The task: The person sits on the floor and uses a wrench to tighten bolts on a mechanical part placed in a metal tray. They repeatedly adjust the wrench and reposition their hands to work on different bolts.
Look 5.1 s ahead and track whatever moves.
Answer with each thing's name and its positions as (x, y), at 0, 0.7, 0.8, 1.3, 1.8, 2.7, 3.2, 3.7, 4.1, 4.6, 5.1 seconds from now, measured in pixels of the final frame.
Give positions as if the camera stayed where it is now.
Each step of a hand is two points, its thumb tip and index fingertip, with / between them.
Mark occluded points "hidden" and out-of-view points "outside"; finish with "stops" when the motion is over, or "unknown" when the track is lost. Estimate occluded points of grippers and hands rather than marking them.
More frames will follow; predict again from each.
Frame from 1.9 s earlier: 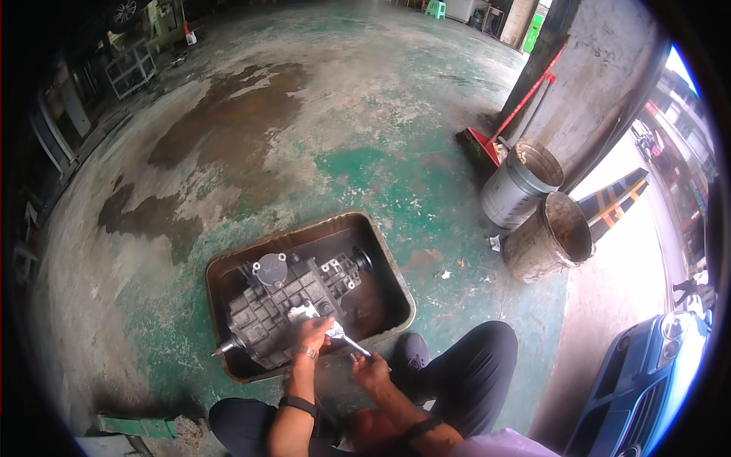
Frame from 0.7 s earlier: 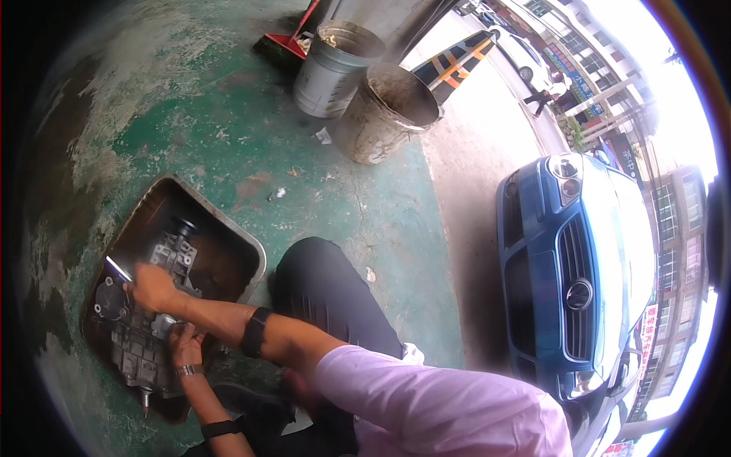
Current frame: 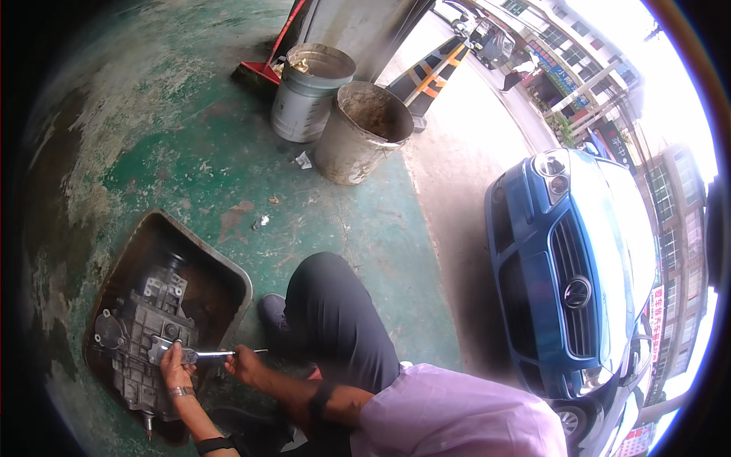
chrome ratchet wrench: (219, 354) (201, 309) (185, 299) (144, 363) (142, 323) (199, 303) (147, 367) (213, 318) (219, 333) (140, 345) (170, 389)
left hand: (174, 342)/(178, 345) (176, 340)/(183, 345) (177, 343)/(181, 345) (185, 346)/(184, 343) (186, 347)/(181, 343) (186, 345)/(185, 344) (189, 345)/(187, 342) (188, 347)/(183, 342) (189, 345)/(186, 342) (183, 340)/(176, 336) (183, 342)/(195, 343)
right hand: (234, 348)/(229, 348) (198, 292)/(198, 296) (176, 287)/(178, 289) (154, 367)/(147, 359) (142, 333)/(150, 323) (189, 299)/(189, 301) (153, 367)/(151, 357) (209, 308)/(206, 315) (221, 324)/(218, 325) (149, 345)/(147, 338) (176, 388)/(175, 375)

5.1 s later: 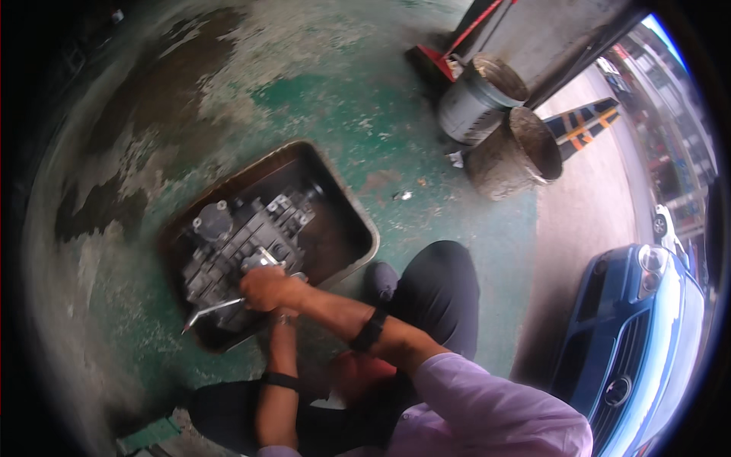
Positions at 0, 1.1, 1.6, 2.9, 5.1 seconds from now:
chrome ratchet wrench: (243, 300) (188, 264) (179, 267) (152, 287) (294, 264)
left hand: (283, 266)/(293, 272) (225, 248)/(241, 252) (211, 245)/(227, 248) (170, 259)/(189, 256) (258, 267)/(255, 257)
right hand: (251, 303)/(257, 290) (295, 260)/(302, 265) (284, 283)/(293, 270) (351, 312)/(354, 312) (329, 252)/(324, 251)

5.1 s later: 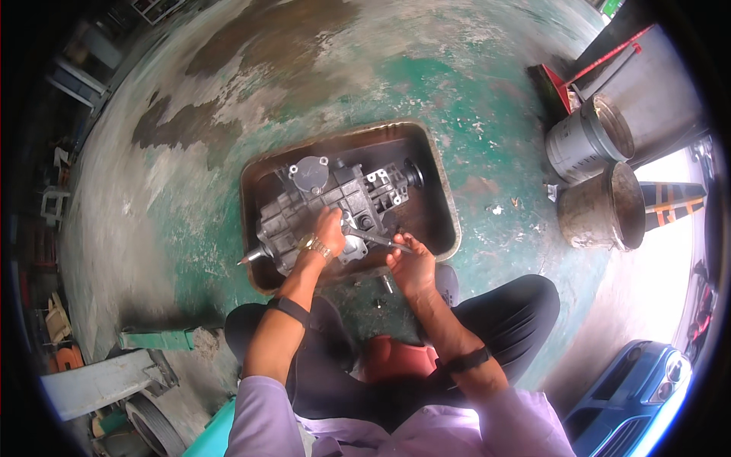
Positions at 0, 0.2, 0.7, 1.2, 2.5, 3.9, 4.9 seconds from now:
chrome ratchet wrench: (375, 239) (374, 239) (362, 238) (358, 235) (373, 236) (290, 237) (327, 247)
left hand: (338, 229)/(339, 219) (339, 229)/(340, 216) (332, 226)/(335, 214) (331, 224)/(333, 211) (331, 215)/(337, 208) (337, 231)/(330, 223) (344, 255)/(340, 250)
right hand: (412, 239)/(408, 237) (411, 240)/(407, 240) (399, 246)/(391, 239) (402, 244)/(393, 238) (396, 241)/(387, 244) (263, 236)/(265, 209) (308, 266)/(308, 260)

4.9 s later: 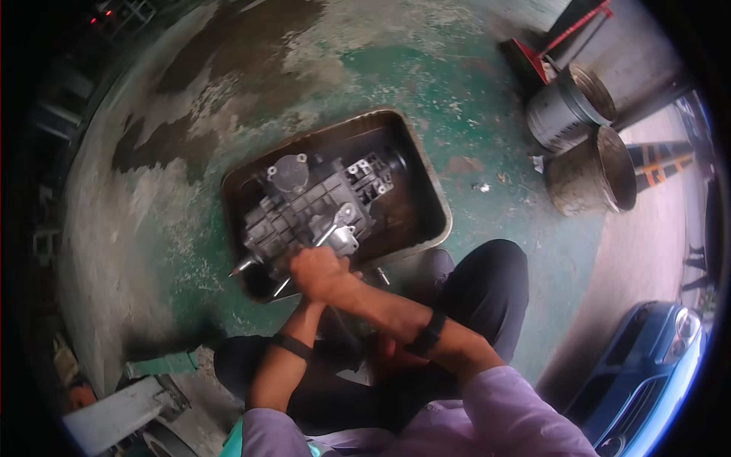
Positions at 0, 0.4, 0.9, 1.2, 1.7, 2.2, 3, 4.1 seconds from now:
chrome ratchet wrench: (316, 246) (368, 239) (368, 259) (368, 259) (364, 261) (363, 267) (360, 270) (355, 299)
left hand: (335, 253)/(330, 248) (335, 231)/(334, 231) (319, 210)/(318, 197) (316, 211)/(314, 206) (319, 208)/(313, 209) stops
right hand: (299, 269)/(298, 262) (354, 238)/(359, 243) (348, 259)/(357, 261) (347, 260)/(354, 262) (345, 260)/(352, 265) (343, 267)/(346, 265) (339, 271)/(343, 268) (342, 303)/(347, 303)

